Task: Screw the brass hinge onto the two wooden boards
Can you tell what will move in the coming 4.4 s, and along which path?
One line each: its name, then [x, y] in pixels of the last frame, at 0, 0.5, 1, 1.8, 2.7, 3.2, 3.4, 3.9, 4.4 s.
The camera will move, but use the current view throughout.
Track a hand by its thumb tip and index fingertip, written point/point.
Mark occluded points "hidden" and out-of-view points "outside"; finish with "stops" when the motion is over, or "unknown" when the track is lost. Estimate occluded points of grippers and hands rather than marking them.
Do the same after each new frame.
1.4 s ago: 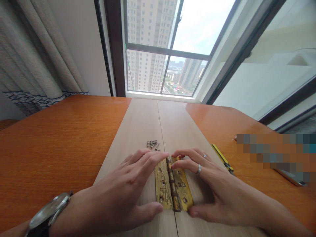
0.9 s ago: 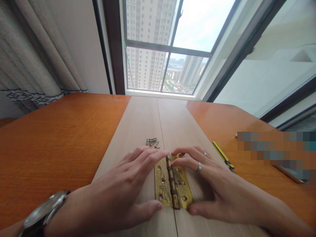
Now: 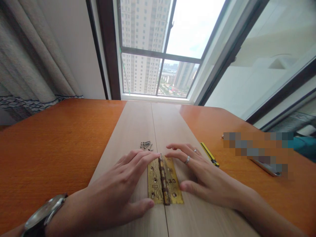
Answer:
right hand: [177, 188]/[165, 157] [177, 163]/[168, 151] [176, 161]/[166, 151] [175, 159]/[166, 149] stops

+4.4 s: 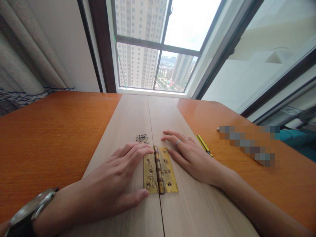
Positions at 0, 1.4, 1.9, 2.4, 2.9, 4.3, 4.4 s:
right hand: [170, 151]/[161, 142] [170, 151]/[161, 142] [169, 151]/[160, 143] [168, 151]/[159, 143] [169, 151]/[161, 145] [199, 127]/[192, 128] [198, 128]/[191, 129]

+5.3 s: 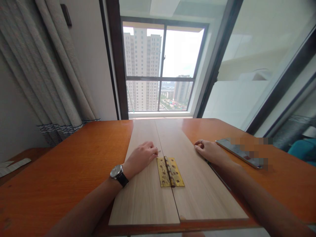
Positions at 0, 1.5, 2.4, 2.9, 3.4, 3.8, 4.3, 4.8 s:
yellow and black screwdriver: hidden [186, 137] [182, 142] [183, 145] [182, 147] [180, 136] [175, 135] [174, 136]
small metal screw: [159, 151] [159, 152] [162, 154] [162, 158] [162, 159] stops
left hand: [156, 154]/[157, 157] [158, 152]/[159, 153] [162, 153]/[163, 154] [162, 156]/[163, 157] [162, 158]/[165, 160] [162, 159]/[165, 155] [162, 159]/[163, 159] [163, 160]/[164, 160]
right hand: [196, 147]/[195, 148] [180, 125]/[181, 123] [178, 128]/[177, 129] [176, 130]/[174, 131] [174, 132]/[173, 135] [181, 121]/[179, 124] [181, 121]/[178, 119] [181, 123]/[177, 118]

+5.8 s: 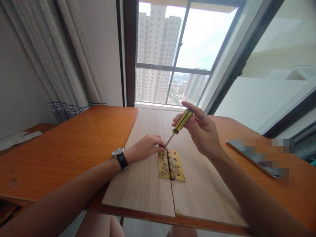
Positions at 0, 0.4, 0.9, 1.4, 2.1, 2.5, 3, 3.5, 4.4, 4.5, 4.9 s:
yellow and black screwdriver: [177, 130] [178, 129] [174, 126] [172, 126] [176, 126] [172, 126] [173, 128] [167, 127] [173, 125] stops
left hand: [166, 151]/[165, 153] [167, 150]/[167, 151] [168, 146]/[165, 150] [168, 146]/[164, 152] [168, 146]/[166, 152] [167, 145]/[167, 151] [169, 146]/[168, 150] [167, 145]/[168, 149] stops
right hand: [189, 119]/[183, 104] [180, 121]/[177, 116] [175, 123]/[171, 116] [173, 126]/[168, 118] [172, 126]/[169, 119] [172, 127]/[168, 119] [167, 131]/[169, 127] [167, 130]/[162, 128] [169, 128]/[164, 130] [167, 131]/[164, 132] [171, 127]/[162, 127]

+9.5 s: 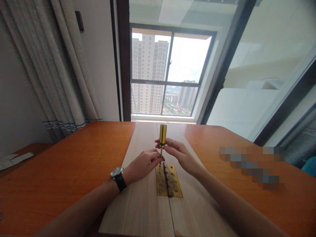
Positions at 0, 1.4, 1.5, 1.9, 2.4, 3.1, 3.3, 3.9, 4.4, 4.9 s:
right hand: [163, 146]/[155, 143] [162, 149]/[161, 148] [162, 150]/[160, 147] [163, 147]/[158, 146] [161, 152]/[160, 148] [162, 149]/[160, 149] [161, 150]/[160, 148] [163, 147]/[160, 148] [161, 150]/[159, 147] [161, 150]/[161, 148]

